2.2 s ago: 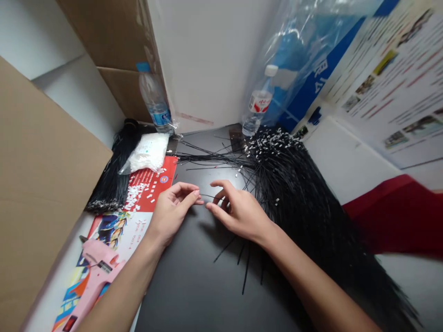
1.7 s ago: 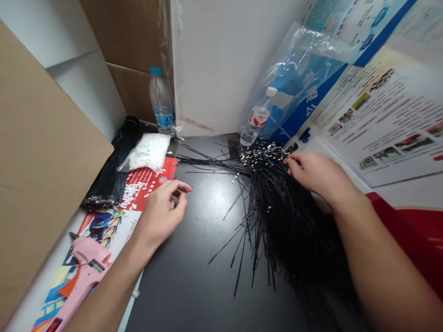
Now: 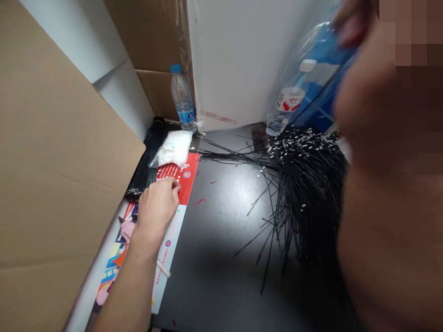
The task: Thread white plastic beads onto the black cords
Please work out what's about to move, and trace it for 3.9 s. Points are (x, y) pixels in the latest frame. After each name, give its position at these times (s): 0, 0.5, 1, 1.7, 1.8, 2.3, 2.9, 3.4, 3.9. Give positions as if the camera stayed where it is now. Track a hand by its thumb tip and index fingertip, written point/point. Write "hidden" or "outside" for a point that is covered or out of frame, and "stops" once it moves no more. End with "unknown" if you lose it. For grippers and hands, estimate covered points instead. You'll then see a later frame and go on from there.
thin black cord: (224, 170) (242, 185) (300, 216) (251, 205) (251, 207) (249, 205) (251, 206) (246, 201) (247, 204)
left hand: (177, 187)/(180, 190) (234, 201)/(230, 203) (241, 198)/(234, 200) (242, 202)/(240, 203) (242, 202)/(239, 204) (238, 199)/(235, 199) (240, 201)/(239, 199) (237, 200)/(232, 195) (239, 200)/(234, 196)

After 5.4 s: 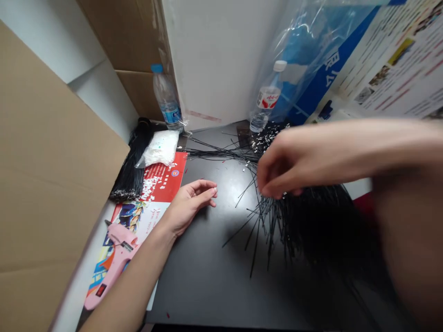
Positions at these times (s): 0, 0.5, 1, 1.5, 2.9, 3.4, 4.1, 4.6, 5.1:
thin black cord: (262, 196) (238, 195) (238, 197) (238, 198) (239, 199) (238, 202) (219, 193) (281, 163) hidden
white plastic bead: (216, 189) (221, 193) (223, 193) (222, 194) (223, 196) (226, 199) (226, 198) hidden hidden
left hand: (219, 191)/(216, 188) (224, 193)/(220, 191) (227, 194)/(223, 191) (227, 195)/(223, 192) (228, 197)/(223, 195) (232, 200)/(226, 199) (213, 184)/(209, 183) (177, 180)/(181, 175) (157, 186)/(162, 189)
right hand: (246, 190)/(260, 191) (223, 196)/(223, 200) (221, 198)/(222, 202) (224, 198)/(222, 203) (225, 201)/(225, 203) (227, 202)/(227, 207) (227, 199)/(228, 198) (280, 159)/(284, 163) (263, 163)/(265, 163)

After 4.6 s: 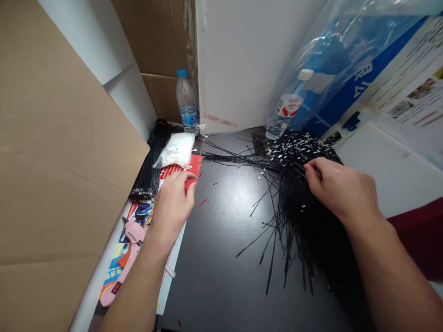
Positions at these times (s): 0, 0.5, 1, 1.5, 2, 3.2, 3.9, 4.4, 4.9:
thin black cord: hidden hidden (207, 155) (206, 137) (276, 127) (251, 205) (252, 206) (252, 207) (252, 211)
white plastic bead: hidden hidden hidden (214, 184) (226, 191) (235, 198) (235, 201) (236, 202) (239, 206)
left hand: (196, 184)/(200, 179) (175, 187)/(178, 191) (207, 191)/(212, 189) (212, 186)/(215, 185) (229, 192)/(227, 188) (239, 198)/(235, 197) (240, 200)/(236, 198) (240, 203)/(238, 202) (241, 207)/(240, 204)
right hand: (304, 170)/(308, 175) (285, 174)/(286, 174) (215, 159)/(209, 158) (213, 133)/(209, 134) (280, 134)/(275, 138) (237, 202)/(236, 203) (239, 205)/(236, 208) (240, 206)/(239, 210) (242, 210)/(240, 213)

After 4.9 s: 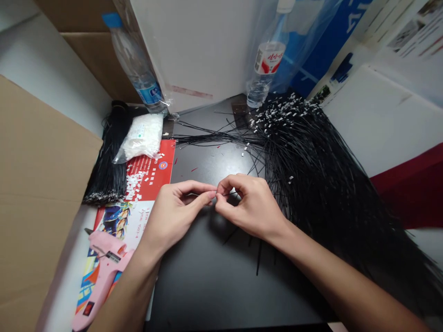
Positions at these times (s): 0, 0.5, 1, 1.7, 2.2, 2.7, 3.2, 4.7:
left hand: (217, 193)/(217, 190) (215, 195)/(217, 192) (218, 196)/(220, 194) (215, 194)/(216, 191) (217, 194)/(217, 193) (220, 194)/(219, 192) (214, 191)/(215, 190) (143, 180)/(154, 179)
right hand: (220, 196)/(219, 200) (217, 198)/(216, 202) (215, 202)/(218, 205) (213, 200)/(212, 202) (215, 199)/(215, 203) (215, 200)/(217, 202) (213, 194)/(212, 197) (222, 145)/(221, 141)

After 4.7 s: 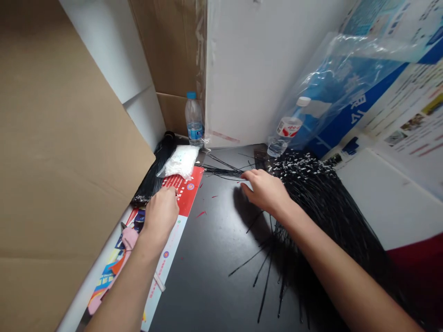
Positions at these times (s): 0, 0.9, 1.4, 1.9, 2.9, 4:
thin black cord: (235, 175) (211, 142) (241, 186) (248, 220) (255, 233) (253, 231)
white plastic bead: hidden (207, 197) (224, 210) (231, 216) (240, 228) (238, 230)
left hand: (176, 195)/(181, 196) (210, 196)/(203, 199) (227, 210)/(227, 205) (234, 215)/(233, 215) (244, 230)/(242, 229) (239, 232)/(240, 234)
right hand: (243, 183)/(242, 179) (225, 130)/(217, 129) (248, 188)/(242, 193) (238, 223)/(236, 217) (240, 230)/(241, 237) (240, 225)/(242, 231)

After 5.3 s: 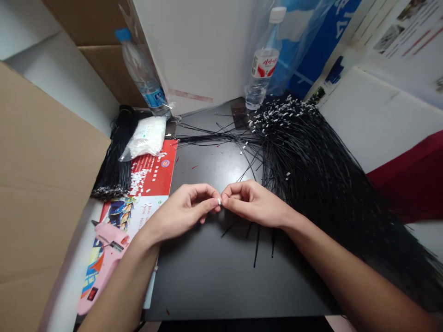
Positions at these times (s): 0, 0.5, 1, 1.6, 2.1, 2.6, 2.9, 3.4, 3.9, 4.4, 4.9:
left hand: (226, 200)/(222, 208) (224, 201)/(222, 210) (222, 201)/(221, 210) (222, 202)/(218, 211) (222, 194)/(217, 206) (222, 195)/(219, 204) (224, 194)/(222, 202) (226, 191)/(222, 198) (224, 189)/(219, 198) (226, 193)/(223, 198) (227, 193)/(223, 198)
right hand: (218, 208)/(224, 209) (216, 210)/(224, 213) (215, 209)/(224, 212) (213, 205)/(221, 209) (220, 196)/(220, 202) (221, 200)/(221, 204) (221, 199)/(223, 204) (221, 198)/(224, 203) (220, 197)/(220, 199) (224, 198)/(228, 202) (224, 197)/(228, 201)

